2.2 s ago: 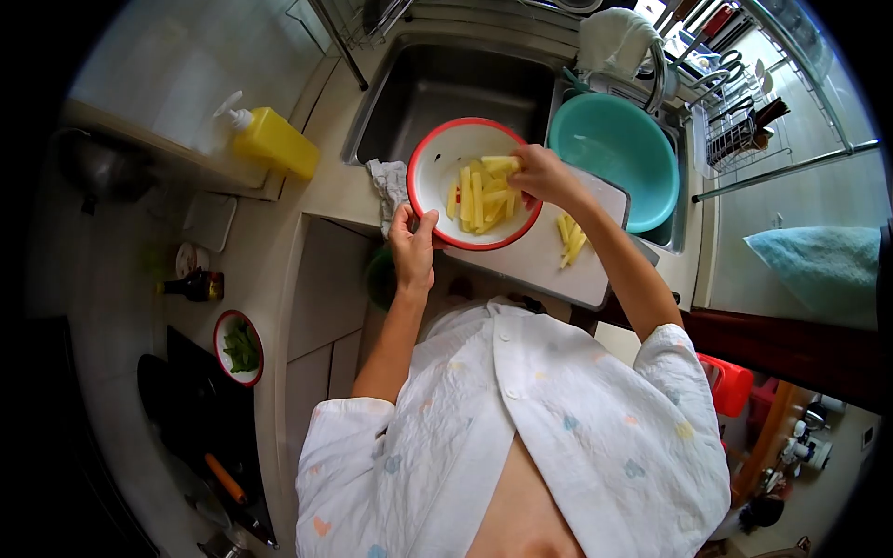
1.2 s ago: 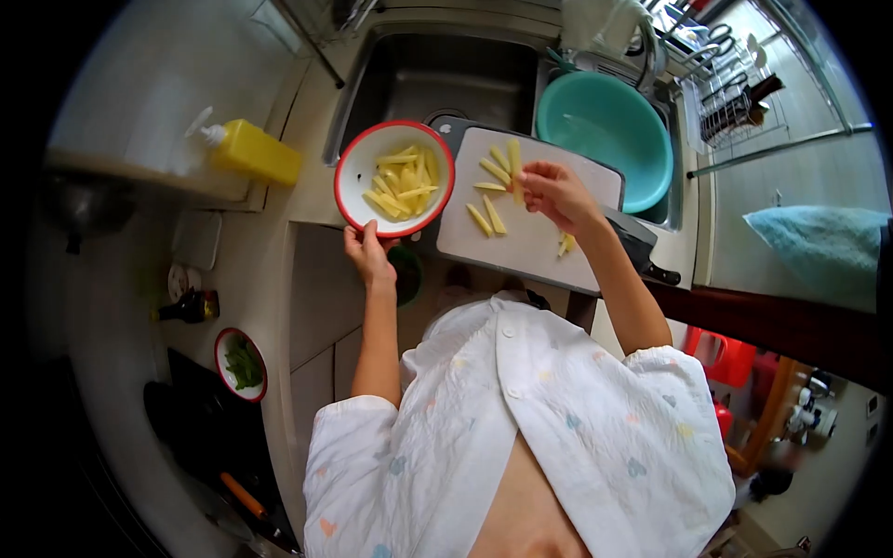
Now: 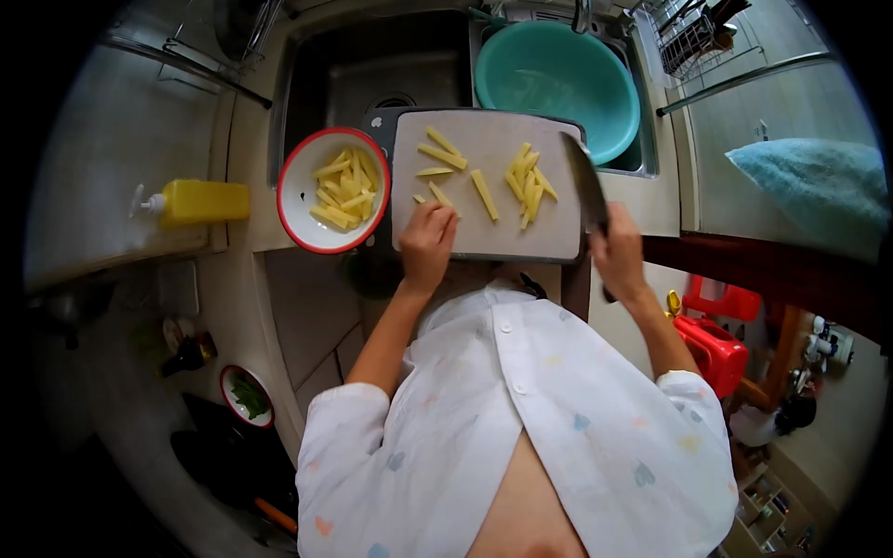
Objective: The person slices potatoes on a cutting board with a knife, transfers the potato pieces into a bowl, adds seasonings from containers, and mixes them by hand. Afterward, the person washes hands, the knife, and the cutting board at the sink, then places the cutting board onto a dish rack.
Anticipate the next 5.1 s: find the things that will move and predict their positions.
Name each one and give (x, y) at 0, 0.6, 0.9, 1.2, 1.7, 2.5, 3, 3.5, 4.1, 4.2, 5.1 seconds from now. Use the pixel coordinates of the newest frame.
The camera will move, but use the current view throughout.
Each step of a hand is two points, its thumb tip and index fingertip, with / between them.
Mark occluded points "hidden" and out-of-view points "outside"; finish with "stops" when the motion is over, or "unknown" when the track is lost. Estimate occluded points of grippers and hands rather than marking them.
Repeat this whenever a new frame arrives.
black-handled cleaver: (589, 193) (503, 191) (495, 196) (489, 195) (489, 193) (514, 208) (537, 244) (584, 172) (581, 167) (578, 171) (594, 171)
thin potato trimming: hidden hidden hidden hidden hidden (496, 182) (459, 231) (428, 272) hidden hidden hidden
left hand: (453, 220)/(450, 212) (471, 190)/(479, 178) (465, 195)/(471, 183) (464, 188)/(467, 179) (463, 189)/(467, 181) (437, 182)/(436, 174) (489, 210)/(488, 210) (427, 270)/(428, 263) (370, 284)/(365, 278) (402, 273)/(397, 269) (536, 197)/(521, 190)
right hand: (599, 230)/(595, 202) (526, 230)/(526, 208) (524, 232)/(520, 209) (515, 231)/(511, 210) (515, 225)/(516, 217) (549, 238)/(542, 213) (576, 252)/(558, 243) (595, 205)/(590, 179) (598, 210)/(595, 175) (592, 207)/(591, 174) (573, 205)/(577, 190)

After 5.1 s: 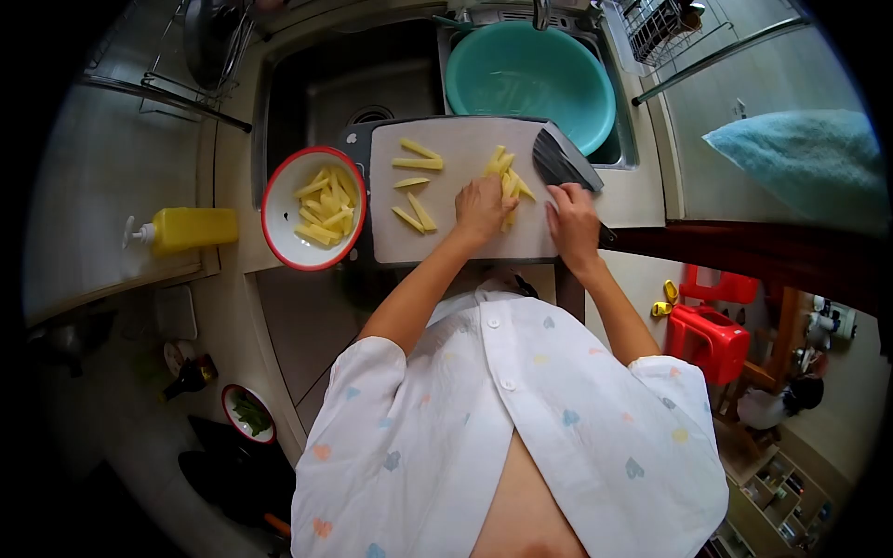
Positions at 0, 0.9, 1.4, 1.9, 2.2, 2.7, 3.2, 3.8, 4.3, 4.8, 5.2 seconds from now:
red-rimmed white bowl of potato strips: (314, 208) (314, 208) (314, 208) (314, 208) (314, 208) (316, 208) (309, 212) (356, 207) (340, 224) (337, 279) (246, 337)
pile of potato strips: (505, 179) (494, 168) (328, 172) hidden hidden hidden hidden hidden hidden hidden hidden
left hand: (512, 199)/(496, 194) (485, 173)/(483, 162) (321, 182)/(320, 166) (307, 216)/(302, 206) (273, 248)/(256, 245) (292, 251)/(293, 257) (282, 254)/(281, 261) (312, 243)/(310, 249) (308, 272)/(304, 279) (330, 333)/(330, 341) (264, 369)/(263, 370)
right hand: (549, 204)/(552, 188) (485, 184)/(486, 168) (320, 196)/(323, 169) (493, 171)/(503, 158) (417, 164)/(420, 137) (421, 205)/(413, 179) (440, 189)/(443, 172) (377, 186)/(374, 165) (444, 187)/(444, 177) (336, 287)/(320, 282) (293, 288)/(287, 287)

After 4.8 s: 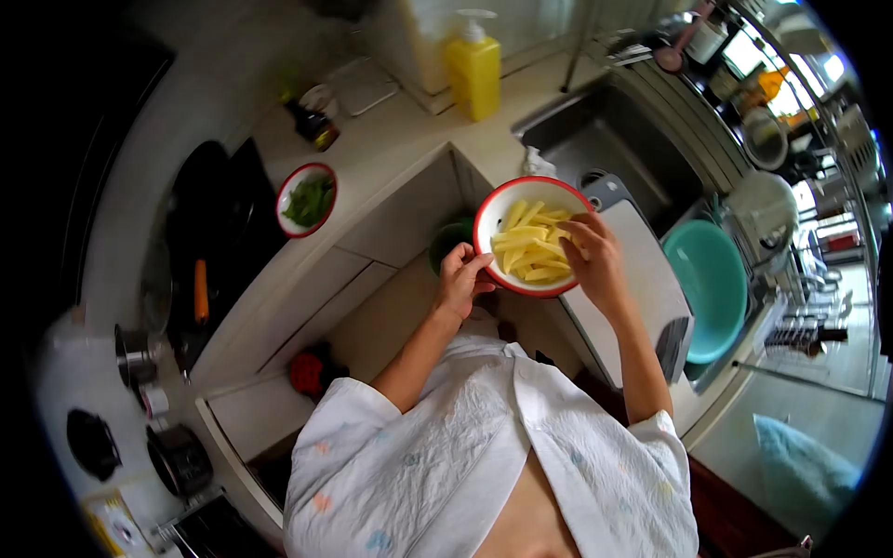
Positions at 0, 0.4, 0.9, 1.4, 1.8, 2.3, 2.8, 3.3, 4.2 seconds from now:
red-rimmed white bowl of potato strips: (536, 236) (402, 168) (381, 143) stops
small seasoning spoon: hidden hidden (314, 112) (321, 116) (326, 119) (324, 111) (313, 130) (331, 118) (354, 103)
floral ceramic lid: (318, 99) (318, 99) (318, 99) (318, 99) (322, 98) (312, 97) (291, 97) stops
dark sauce bottle with yellow cap: (313, 124) (313, 124) (313, 124) (266, 140) (246, 133) stops
left hand: (489, 252)/(480, 255) (382, 199)/(379, 199) (355, 174)/(360, 175) (271, 138)/(267, 135) (317, 101)/(318, 95) (299, 101)/(299, 105) (275, 96)/(277, 99) stops
right hand: (564, 243)/(562, 228) (536, 204)/(532, 199) (321, 121)/(321, 113) (280, 149)/(289, 136) (324, 123)/(328, 117) (323, 117)/(340, 123) (307, 134)/(322, 140) (332, 113)/(340, 114) (376, 103)/(379, 116)

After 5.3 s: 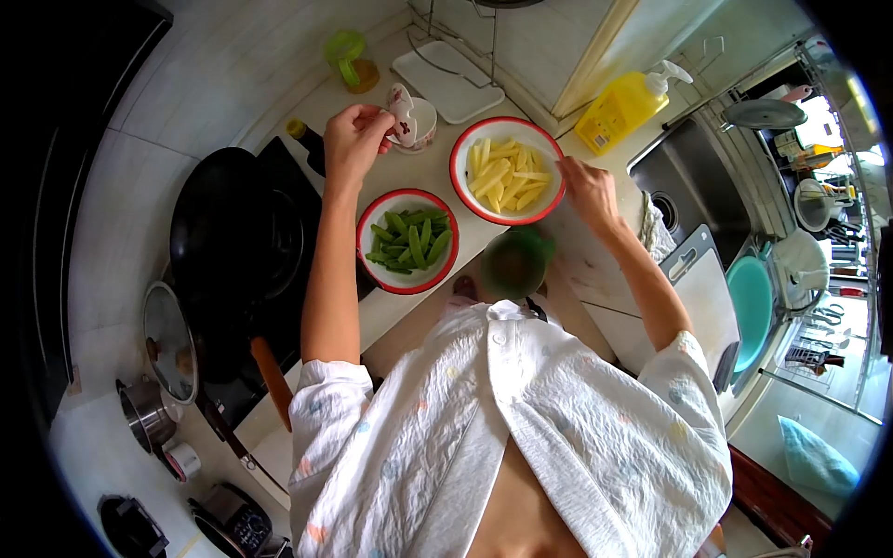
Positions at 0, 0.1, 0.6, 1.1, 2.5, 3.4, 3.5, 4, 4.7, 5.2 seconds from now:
small seasoning spoon: (536, 151) (534, 151) (424, 129) (430, 134) (557, 165) (442, 122) stops
floral ceramic lid: (400, 116) (397, 116) (359, 104) (360, 101) (391, 111) (417, 119) (417, 117) (408, 120) stops
left hand: (388, 113)/(388, 115) (384, 113)/(383, 116) (346, 106)/(344, 108) (346, 103)/(344, 105) (382, 111)/(376, 114) (417, 113)/(403, 108) (415, 113)/(401, 109) (509, 230)/(503, 232) (497, 206)/(487, 198) (496, 204)/(485, 197)
right hand: (563, 174)/(561, 166) (558, 168)/(555, 158) (427, 117)/(435, 121) (435, 121)/(442, 132) (582, 196)/(581, 193) (498, 193)/(482, 148) (494, 192)/(479, 150) (512, 168)/(482, 144) (504, 153)/(490, 135) (512, 195)/(500, 138)

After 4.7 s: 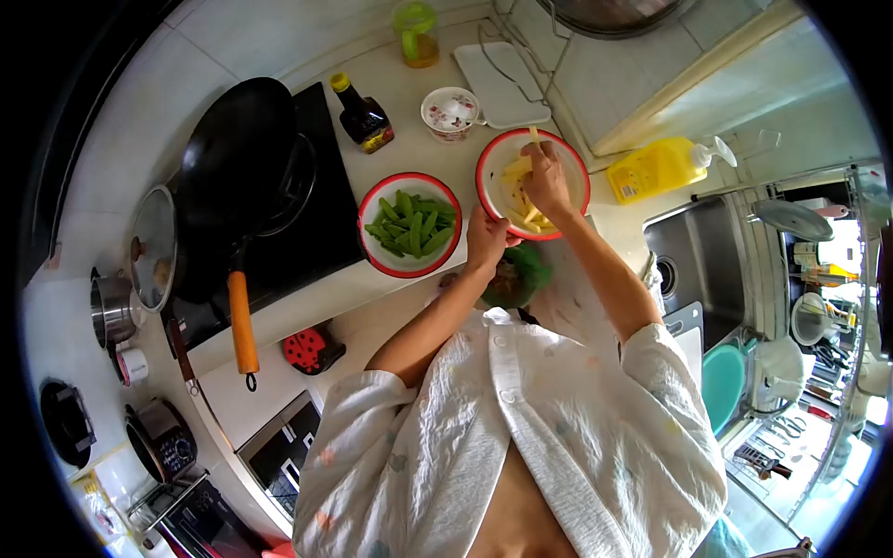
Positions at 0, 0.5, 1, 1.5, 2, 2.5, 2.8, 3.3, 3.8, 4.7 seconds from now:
right hand: (531, 172)/(524, 150) (525, 214)/(533, 156) (540, 194)/(539, 160) (509, 172)/(513, 147) (528, 172)/(516, 147) (530, 192)/(521, 157) (535, 181)/(530, 153) (508, 195)/(511, 153) (530, 184)/(518, 152) (520, 212)/(525, 161)

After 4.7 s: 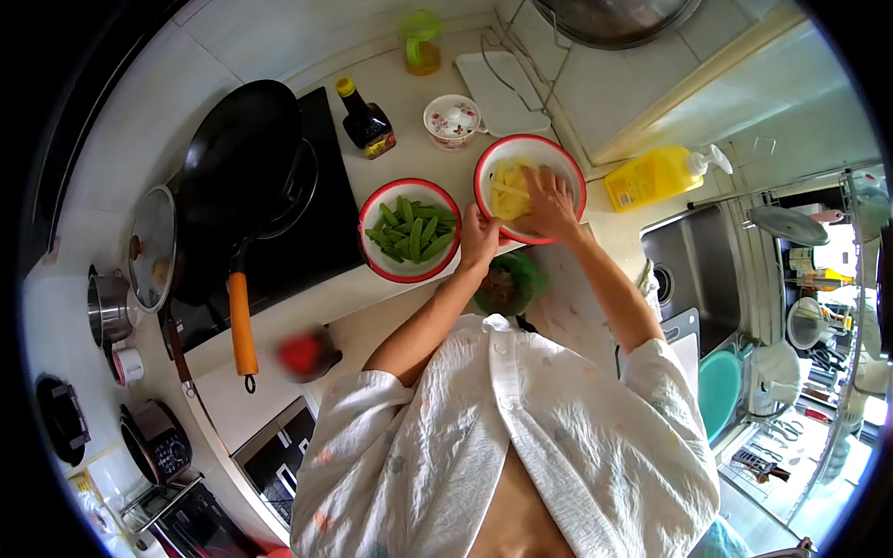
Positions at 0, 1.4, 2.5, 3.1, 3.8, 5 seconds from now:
dark sauce bottle with yellow cap: (367, 126) (393, 93) stops
left hand: (498, 218)/(492, 209) (396, 123)/(378, 118) (505, 235)/(502, 217) (506, 236)/(501, 220) (511, 226)/(512, 215) (500, 227)/(498, 210)
right hand: (519, 220)/(525, 169) (516, 181)/(511, 160) (498, 193)/(520, 163) (503, 199)/(522, 165) (522, 203)/(550, 174) (533, 204)/(545, 168)

